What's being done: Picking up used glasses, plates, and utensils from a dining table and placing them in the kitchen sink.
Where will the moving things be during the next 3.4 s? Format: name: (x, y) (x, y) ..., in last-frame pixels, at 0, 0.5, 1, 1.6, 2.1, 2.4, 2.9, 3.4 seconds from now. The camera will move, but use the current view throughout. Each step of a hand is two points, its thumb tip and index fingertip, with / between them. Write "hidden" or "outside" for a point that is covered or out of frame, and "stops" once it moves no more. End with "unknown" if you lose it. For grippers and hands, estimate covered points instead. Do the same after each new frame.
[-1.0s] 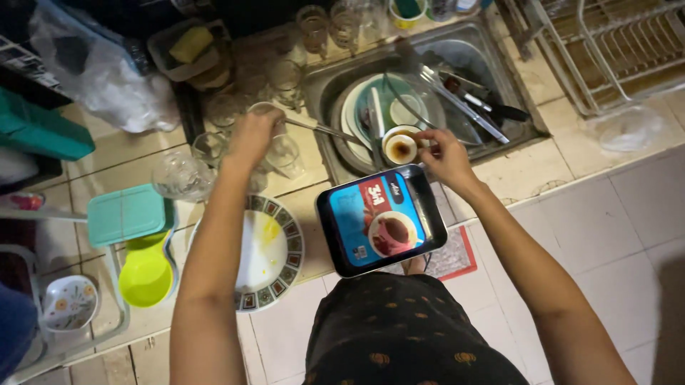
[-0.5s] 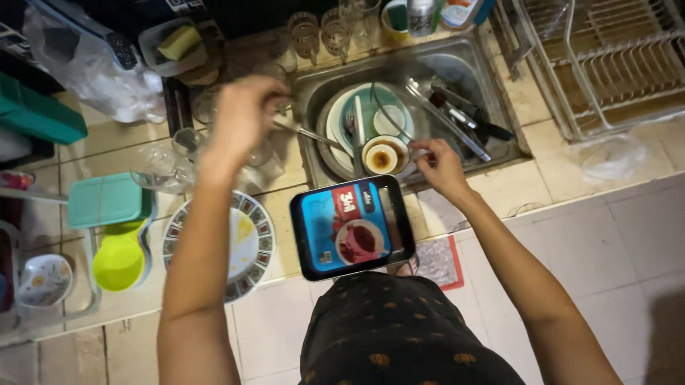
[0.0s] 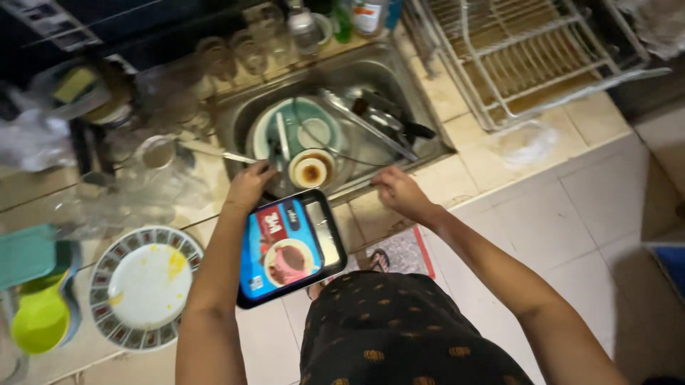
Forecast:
crumpled clear plastic wrapper: (527, 143) (527, 143) (419, 164) (249, 179) (92, 84) outside hidden hidden
left hand: (267, 178)/(275, 173) (251, 185)/(264, 175) (320, 182)/(320, 165) (312, 153)/(313, 139) (222, 99)/(215, 93) outside outside outside
right hand: (382, 191)/(374, 184) (445, 167)/(444, 157) (437, 168)/(433, 158) (322, 155)/(314, 124) (246, 133)/(238, 128) (264, 102)/(233, 91) (275, 93)/(251, 79) (284, 100)/(270, 84)

